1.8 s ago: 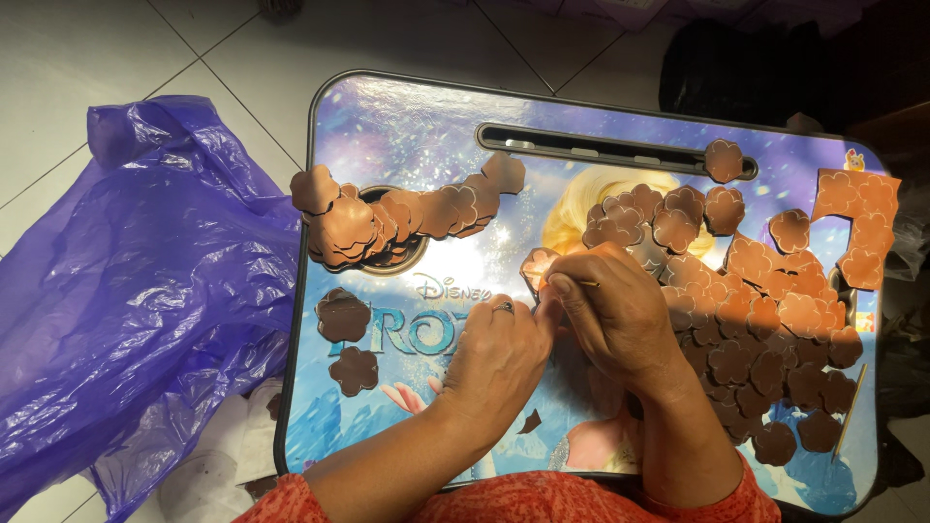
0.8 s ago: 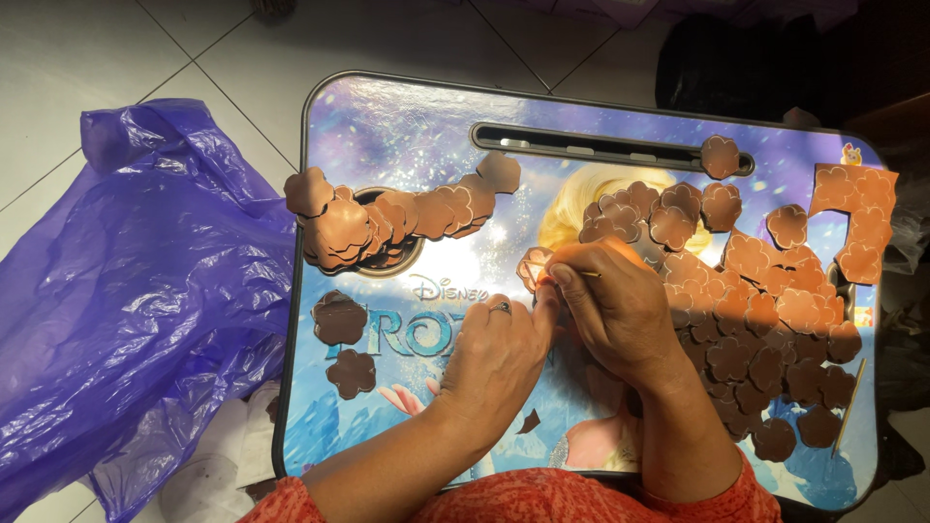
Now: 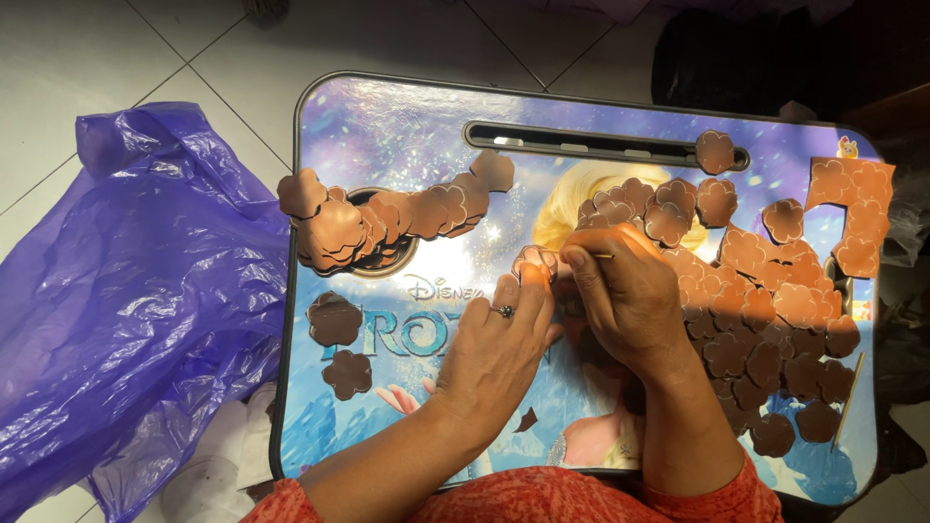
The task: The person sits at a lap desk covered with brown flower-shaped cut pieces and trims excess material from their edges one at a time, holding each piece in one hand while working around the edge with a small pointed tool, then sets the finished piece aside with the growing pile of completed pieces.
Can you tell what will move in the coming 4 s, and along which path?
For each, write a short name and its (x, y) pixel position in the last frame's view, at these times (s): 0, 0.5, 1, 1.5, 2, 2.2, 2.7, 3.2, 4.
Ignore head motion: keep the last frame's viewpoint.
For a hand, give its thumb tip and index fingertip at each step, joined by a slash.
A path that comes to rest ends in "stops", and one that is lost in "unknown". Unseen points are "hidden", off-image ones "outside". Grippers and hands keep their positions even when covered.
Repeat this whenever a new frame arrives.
thin pointed marking tool: (596, 256) (595, 253) (594, 263) (595, 265) (583, 272) (583, 273) (572, 280) (572, 279) (582, 270)
left hand: (550, 331)/(534, 274) (548, 325)/(538, 262) (546, 328)/(534, 265) (525, 317)/(529, 281) (521, 288)/(538, 261) (524, 283)/(538, 265) (523, 285)/(534, 268) (519, 278)/(537, 259) (532, 281)/(536, 264)
right hand: (569, 253)/(574, 248) (575, 251)/(581, 248) (569, 259)/(575, 254) (570, 266)/(577, 257) (557, 275)/(564, 272) (557, 275)/(561, 274) (545, 283)/(550, 278) (542, 281)/(547, 274) (556, 274)/(559, 273)

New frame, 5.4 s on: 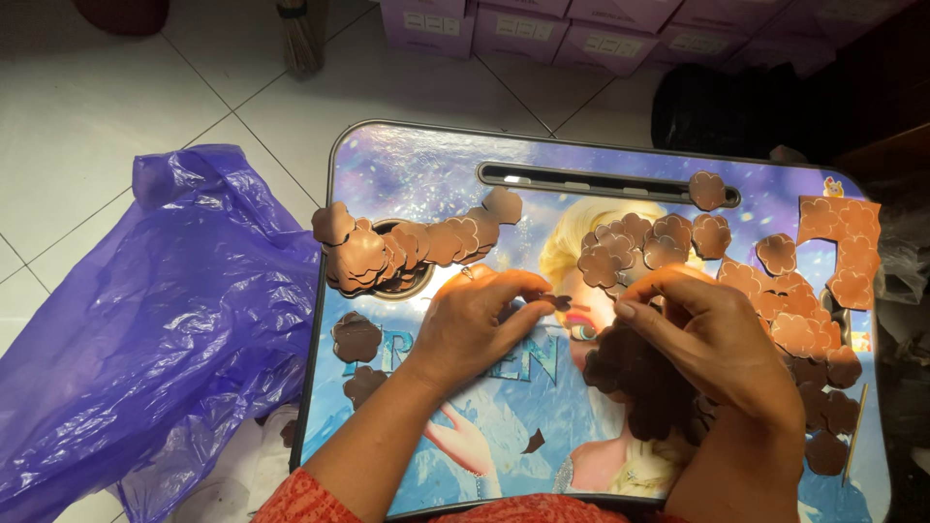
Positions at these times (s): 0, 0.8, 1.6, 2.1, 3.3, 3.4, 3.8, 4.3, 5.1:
thin pointed marking tool: (650, 302) (603, 295) (629, 271) (585, 279) (567, 292) (584, 281) (581, 291) (577, 289) (592, 285)
small brown flower template: (558, 302) (561, 291) (577, 274) (540, 292) (535, 291) (540, 291) (539, 294) (539, 294) (551, 289)
brown flower-shaped cut piece: hidden (473, 250) (538, 293) (537, 296) stops
left hand: (548, 311)/(538, 295) (494, 262)/(477, 221) (524, 290)/(522, 257) (538, 319)/(516, 284) (534, 306)/(518, 287) (533, 308)/(518, 291) (528, 308)/(515, 290) (537, 317)/(518, 280) (537, 332)/(518, 269)
right hand: (621, 313)/(621, 298) (577, 299)/(577, 279) (601, 274)/(596, 256) (556, 289)/(558, 277) (550, 291)/(552, 276) (569, 284)/(569, 268) (562, 303)/(560, 277) (549, 312)/(562, 277) (564, 311)/(580, 277)

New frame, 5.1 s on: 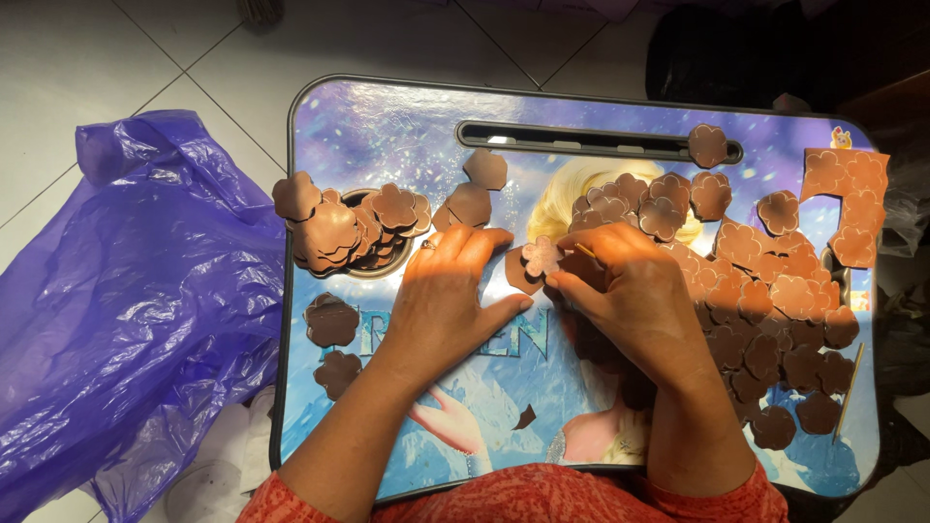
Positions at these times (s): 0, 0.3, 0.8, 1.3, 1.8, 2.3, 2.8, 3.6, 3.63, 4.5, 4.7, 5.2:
thin pointed marking tool: (584, 251) (565, 261) (574, 258) (566, 268) (572, 263) (577, 267) (576, 267) (580, 257) (579, 258) (579, 271) stops
left hand: (528, 302)/(506, 238) (527, 303)/(506, 244) (528, 305)/(507, 245) (526, 294)/(518, 244) (526, 297)/(518, 244) (518, 284)/(517, 243) (512, 278)/(516, 244) (512, 278)/(514, 245) (512, 279)/(514, 246) (526, 292)/(511, 256) stops
right hand: (555, 279)/(571, 243) (538, 285)/(551, 250) (546, 285)/(559, 250) (549, 282)/(548, 248) (559, 280)/(556, 247) (555, 282)/(553, 246) (555, 282)/(555, 247) (571, 270)/(564, 240) (569, 271)/(562, 242) (557, 286)/(554, 250) stops

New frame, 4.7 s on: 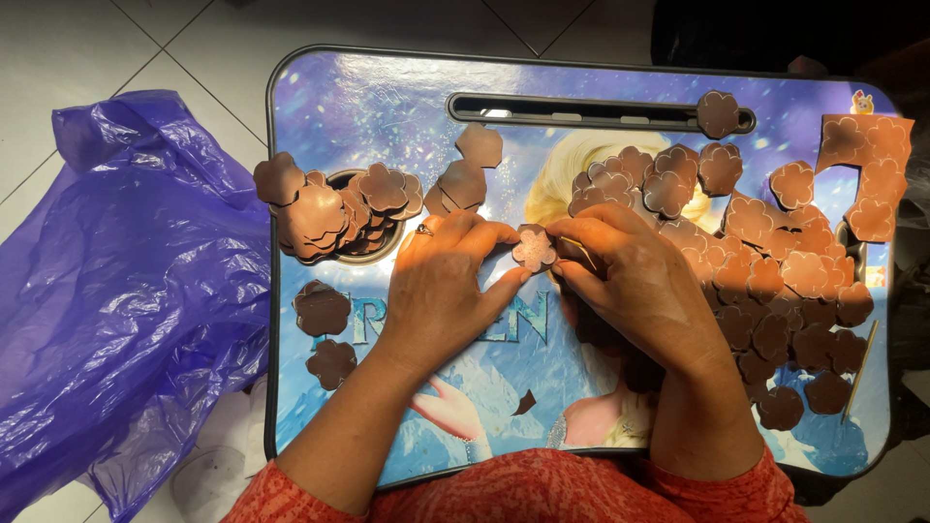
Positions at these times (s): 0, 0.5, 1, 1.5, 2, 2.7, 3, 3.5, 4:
thin pointed marking tool: (581, 250) (580, 248) (581, 248) (583, 232) (653, 211) (588, 263) (581, 262) (582, 258) (587, 248)
left hand: (525, 274)/(509, 237) (526, 272)/(508, 231) (527, 272)/(509, 231) (526, 276)/(510, 229) (544, 309)/(537, 244) (518, 313)/(529, 268) (520, 310)/(528, 271) (519, 311)/(531, 262) (522, 314)/(535, 255)
right hand: (558, 266)/(556, 228) (556, 265)/(557, 228) (557, 263)/(558, 226) (568, 251)/(568, 211) (628, 205)/(604, 194) (556, 263)/(554, 256) (551, 263)/(550, 256) (552, 259)/(555, 252) (553, 245)/(556, 240)

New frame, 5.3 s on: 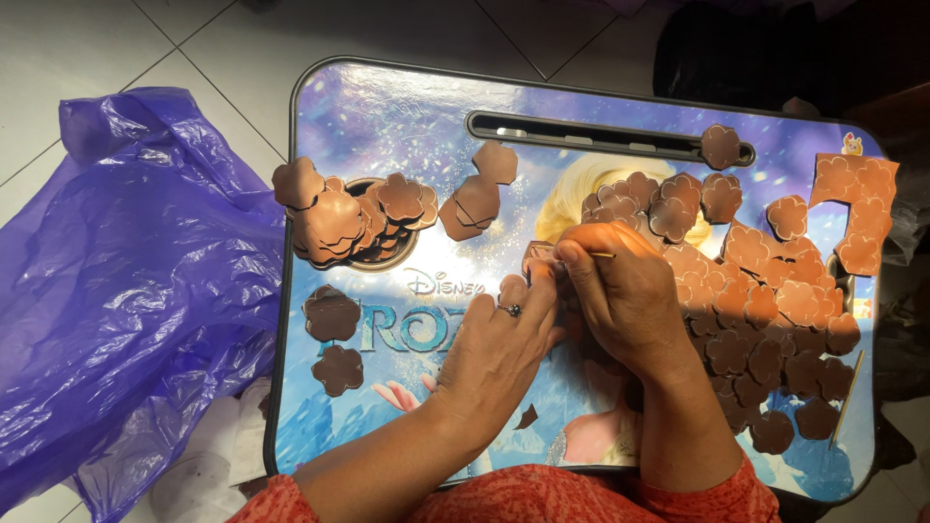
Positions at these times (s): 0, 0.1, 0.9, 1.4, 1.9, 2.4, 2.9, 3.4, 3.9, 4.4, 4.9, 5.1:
thin pointed marking tool: (596, 254) (597, 253) (607, 254) (606, 260) (600, 264) (596, 270) (584, 275) (582, 275) (592, 272) (596, 265) (613, 252) (605, 252)
left hand: (552, 332)/(536, 272) (552, 332)/(536, 270) (548, 330)/(542, 259) (548, 326)/(543, 260) (512, 303)/(536, 261) (522, 285)/(542, 260) (529, 281)/(547, 255) (526, 280)/(539, 260) (527, 288)/(541, 262) (539, 282)/(538, 265) (519, 292)/(545, 255) (519, 291)/(546, 251)
right hand: (565, 247)/(567, 246) (569, 246)/(572, 244) (582, 248)/(588, 247) (580, 256)/(589, 257) (570, 265)/(580, 263) (566, 268)/(571, 268) (553, 279)/(556, 272) (551, 276)/(554, 266) (562, 273)/(567, 273) (566, 267)/(575, 263) (583, 244)/(588, 244) (577, 244)/(584, 246)

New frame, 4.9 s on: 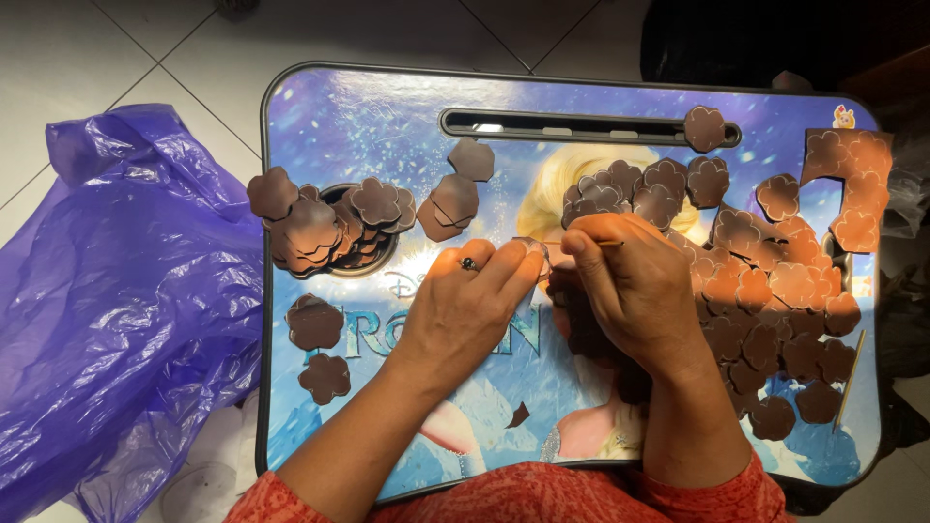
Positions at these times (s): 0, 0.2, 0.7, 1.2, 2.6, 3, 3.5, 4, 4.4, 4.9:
thin pointed marking tool: (602, 243) (594, 242) (612, 245) (614, 225) (567, 249) (566, 251) (618, 227) (596, 243) (613, 230) (616, 229)
small brown flower template: (530, 257) (530, 256) (533, 261) (491, 226) (540, 258) (536, 257) (574, 233) (550, 255) (561, 248) (563, 248)
brown flower-shaped cut piece: (376, 202) (376, 202) (376, 202) (376, 202) (376, 202) (403, 201) (522, 272) (523, 271) (524, 270) (517, 284)
left hand: (511, 287)/(534, 249) (510, 286)/(535, 245) (526, 279)/(530, 236) (487, 233)/(479, 219) (468, 230)/(467, 198) (409, 205)/(403, 183) (512, 274)/(506, 228) (528, 300)/(507, 259) (522, 301)/(503, 259) (525, 284)/(528, 252)
right hand: (571, 236)/(577, 236) (566, 237)/(573, 238) (576, 239)/(582, 241) (600, 223)/(588, 211) (550, 261)/(544, 251) (548, 259)/(543, 251) (591, 237)/(594, 208) (564, 250)/(569, 232) (576, 243)/(580, 228) (580, 239)/(581, 222)

